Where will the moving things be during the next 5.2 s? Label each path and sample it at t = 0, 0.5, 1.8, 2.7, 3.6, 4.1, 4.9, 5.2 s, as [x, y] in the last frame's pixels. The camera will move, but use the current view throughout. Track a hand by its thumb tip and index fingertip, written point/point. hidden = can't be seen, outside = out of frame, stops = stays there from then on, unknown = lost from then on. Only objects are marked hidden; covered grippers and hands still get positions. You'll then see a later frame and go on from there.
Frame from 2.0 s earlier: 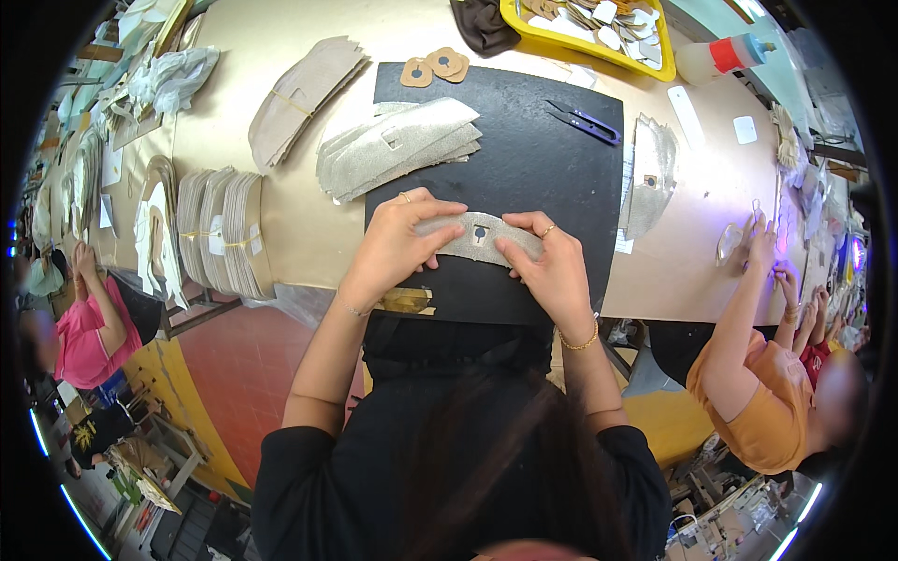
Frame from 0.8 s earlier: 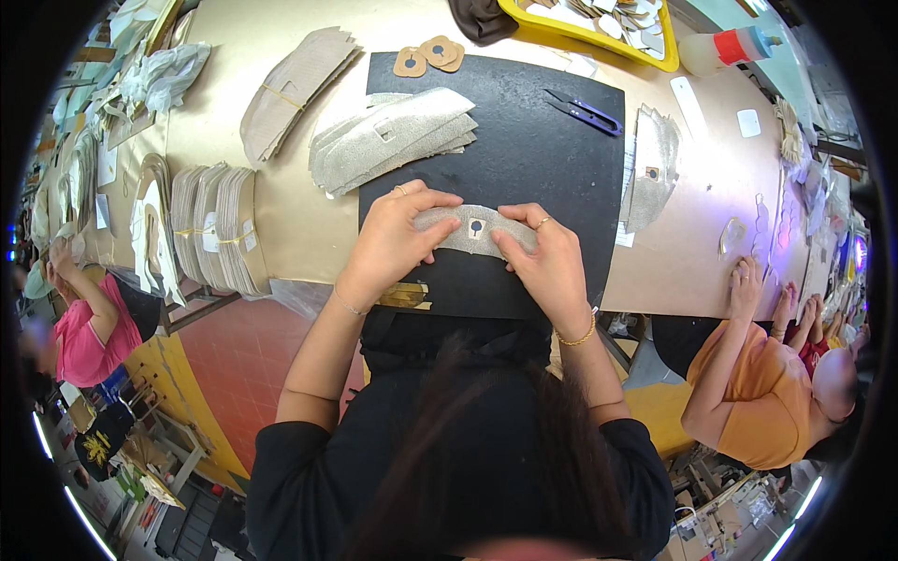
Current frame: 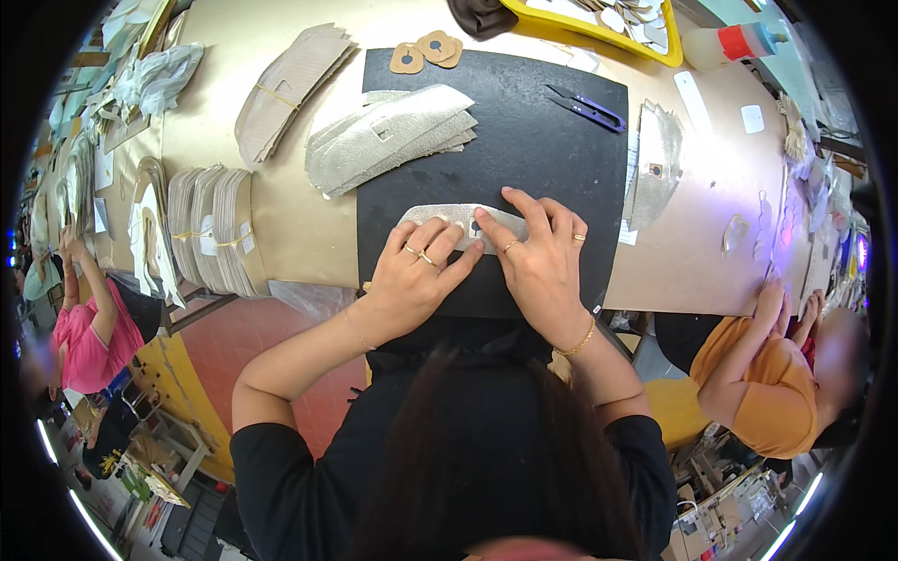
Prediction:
curved metallic leather strip with cutout: [470, 226] [475, 227] [659, 165] stops
curved metallic leather strip with cutout: [383, 132] [383, 132] [388, 119] [488, 350] [472, 275] [472, 266] [475, 232] [474, 226]
small tan keyhole patch: [435, 45] [435, 45] [442, 52] [478, 222] [472, 227] stops
left hand: [446, 260]/[478, 247] [426, 231]/[447, 200] [384, 159]/[383, 153] [491, 344]/[497, 333] [459, 283]/[445, 278] [456, 273]/[447, 262] [458, 235]/[454, 212] [456, 228]/[453, 204]
right hand: [501, 244]/[485, 215] [492, 230]/[488, 203] [445, 52]/[441, 31] [477, 225]/[479, 202] [497, 269]/[505, 274] [499, 261]/[505, 261] [497, 237]/[505, 215] [496, 232]/[505, 210]

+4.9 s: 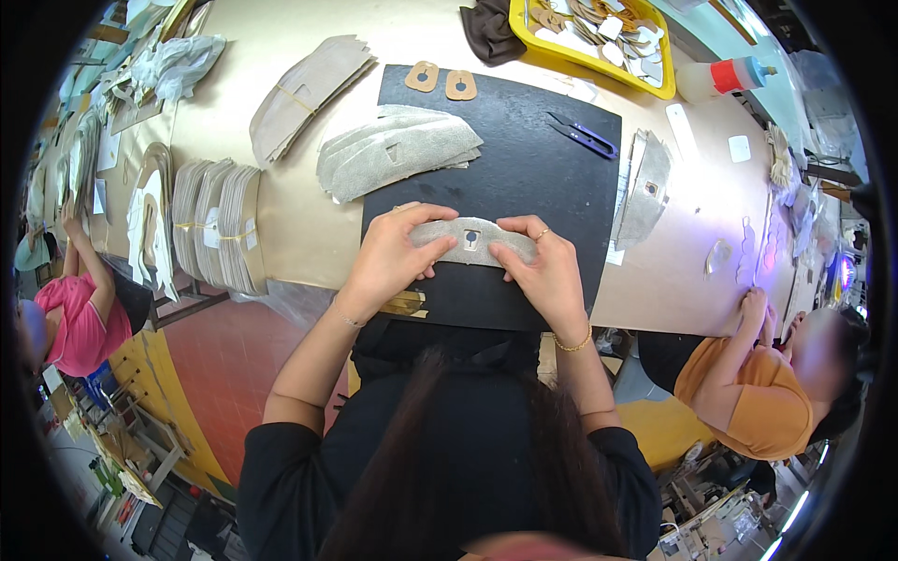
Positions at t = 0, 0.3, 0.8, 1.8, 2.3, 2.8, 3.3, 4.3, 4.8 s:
curved metallic leather strip with cutout: [471, 240] [471, 234] [471, 234] [470, 233] [470, 233] [470, 232] [471, 231] [647, 183] [647, 183]
curved metallic leather strip with cutout: [396, 151] [396, 151] [396, 151] [396, 151] [396, 151] [396, 151] [396, 151] [393, 143] [411, 182]
small tan keyhole patch: [460, 86] [460, 86] [460, 86] [460, 86] [460, 86] [460, 86] [460, 86] [460, 86] [495, 85]
right hand: [492, 245]/[500, 226] [492, 241]/[500, 221] [491, 240]/[500, 222] [492, 240]/[500, 221] [491, 235]/[502, 215] [494, 243]/[490, 215] [486, 237]/[481, 203] [492, 96]/[493, 70] [493, 99]/[493, 87]

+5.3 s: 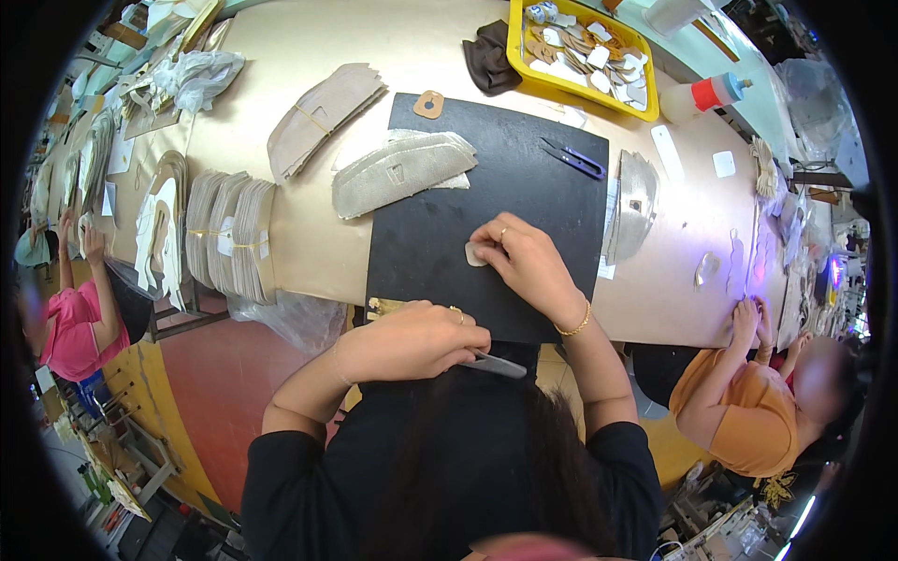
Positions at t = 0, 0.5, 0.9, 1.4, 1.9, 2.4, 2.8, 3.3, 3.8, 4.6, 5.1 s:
curved metallic leather strip with cutout: [463, 358] [475, 303] [474, 298] [478, 276] [481, 255] [480, 254] [487, 245] [471, 251] [471, 267] [475, 293] [479, 295]
purple thread snips: [574, 158] [574, 158] [574, 158] [574, 158] [574, 158] [574, 158] [574, 158] [574, 158] [563, 187] [537, 294] [537, 296]
left hand: [472, 358]/[469, 351] [463, 307]/[468, 296] [454, 302]/[462, 290] [460, 282]/[462, 264] [466, 255]/[464, 235] [466, 254]/[465, 234] [455, 252]/[461, 240] [466, 263]/[475, 244] [459, 281]/[481, 270] [461, 298]/[487, 291] [463, 300]/[490, 297]
right hand: [478, 249]/[479, 237] [497, 323]/[500, 302] [496, 309]/[501, 300] [502, 285]/[501, 268] [498, 261]/[504, 240] [498, 259]/[504, 240] [517, 260]/[530, 236] [541, 214]/[553, 186] [543, 200]/[551, 180] [509, 313]/[512, 265] [515, 311]/[517, 271]

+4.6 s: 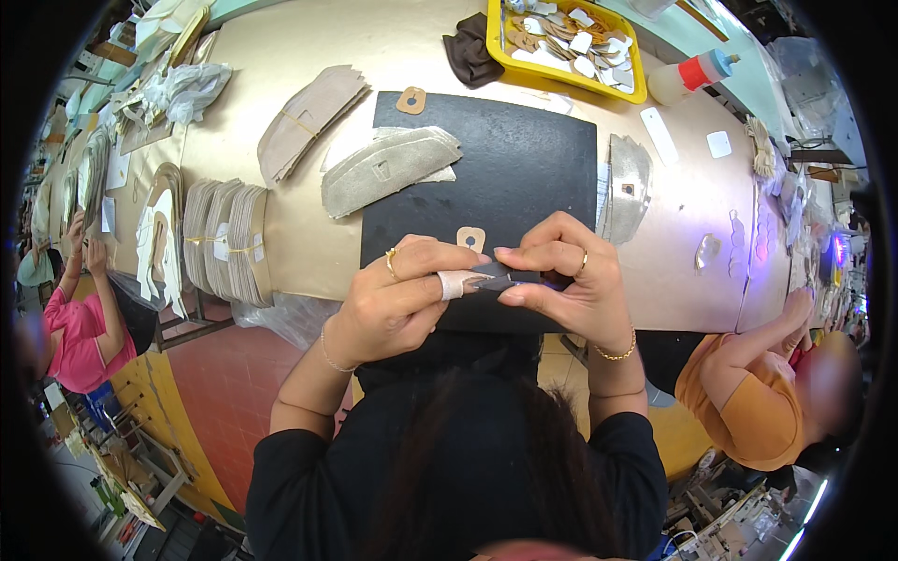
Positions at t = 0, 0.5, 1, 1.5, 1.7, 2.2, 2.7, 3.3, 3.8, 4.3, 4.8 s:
curved metallic leather strip with cutout: [462, 283] [465, 285] [471, 286] [474, 288] [473, 288] [488, 305] [491, 305] [496, 274] [484, 262] [487, 274] [491, 271]
purple thread snips: [516, 279] [516, 281] [520, 282] [523, 286] [523, 285] [528, 292] [527, 290] [566, 243] [539, 262] [540, 274] [545, 263]
left hand: [450, 290]/[473, 281] [452, 292]/[477, 287] [456, 290]/[485, 290] [459, 293]/[488, 294] [459, 293]/[486, 296] [458, 311]/[496, 316] [471, 311]/[505, 317] [483, 289]/[503, 288] [459, 272]/[495, 264] [457, 281]/[497, 276] [468, 280]/[502, 272]
right hand: [497, 302]/[497, 253] [504, 300]/[503, 259] [508, 300]/[507, 264] [509, 305]/[508, 268] [508, 304]/[508, 268] [518, 310]/[510, 276] [517, 310]/[511, 275] [546, 262]/[553, 227] [530, 279]/[537, 242] [525, 286]/[528, 255] [534, 266]/[533, 242]

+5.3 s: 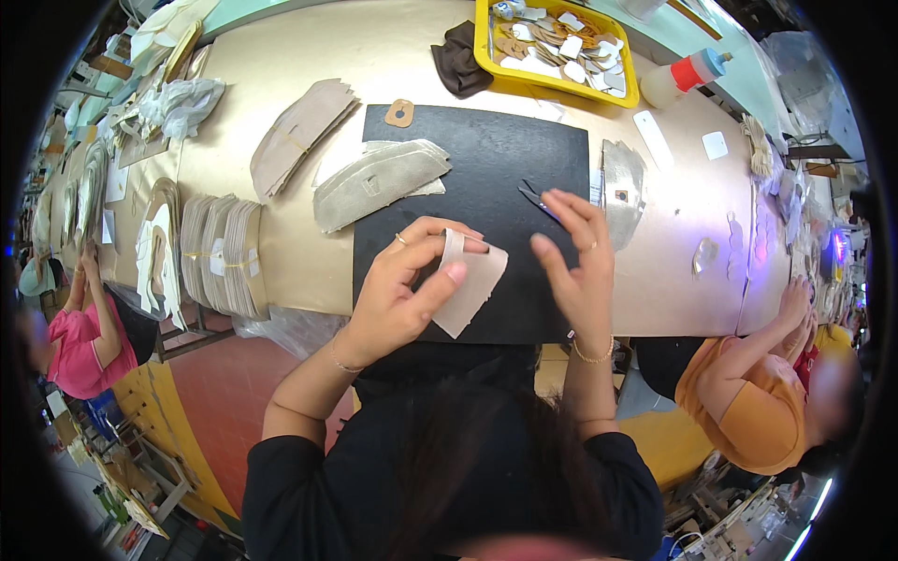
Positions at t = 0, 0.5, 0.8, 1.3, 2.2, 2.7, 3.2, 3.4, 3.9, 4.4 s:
curved metallic leather strip with cutout: [473, 259] [460, 264] [472, 312] [464, 258] stops
left hand: [458, 267]/[478, 255] [448, 281]/[445, 263] [459, 315]/[469, 290] [448, 261]/[443, 238] [443, 255]/[442, 239] unknown
right hand: [528, 247]/[541, 198] [507, 272]/[523, 220] [489, 311]/[490, 267] [482, 263]/[491, 241] [484, 256]/[489, 239] [484, 256]/[489, 239] [485, 256]/[490, 239] [485, 255]/[491, 239] [484, 254]/[489, 238] [487, 263]/[468, 245]

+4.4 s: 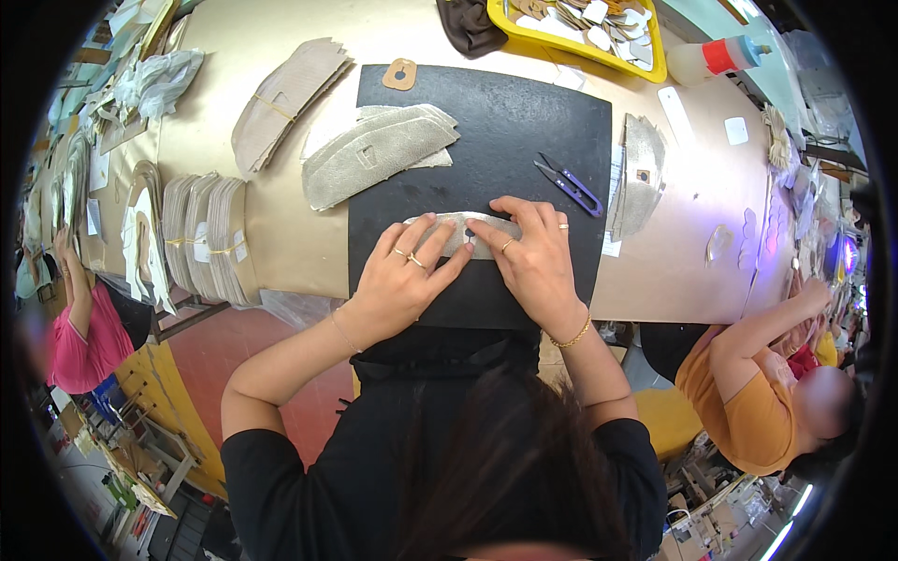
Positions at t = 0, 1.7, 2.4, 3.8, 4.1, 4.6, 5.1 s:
curved metallic leather strip with cutout: [469, 234] [644, 180] stops
curved metallic leather strip with cutout: [368, 157] [389, 216] [456, 342] [471, 237] [472, 241] [447, 221] [458, 245]
small tan keyhole patch: [400, 74] [390, 80] [471, 233] [471, 240] [471, 240] hidden hidden
left hand: [438, 267]/[464, 245] [377, 234]/[379, 225] [471, 341]/[482, 327] [455, 232]/[454, 211] [449, 233]/[451, 217] [452, 238]/[457, 214] [453, 264]/[467, 243]
right hand: [495, 241]/[475, 222] [426, 83]/[391, 82] [477, 219]/[478, 205] [493, 242]/[501, 218] [498, 240]/[505, 211] [476, 294]/[481, 267] [550, 193]/[566, 191]

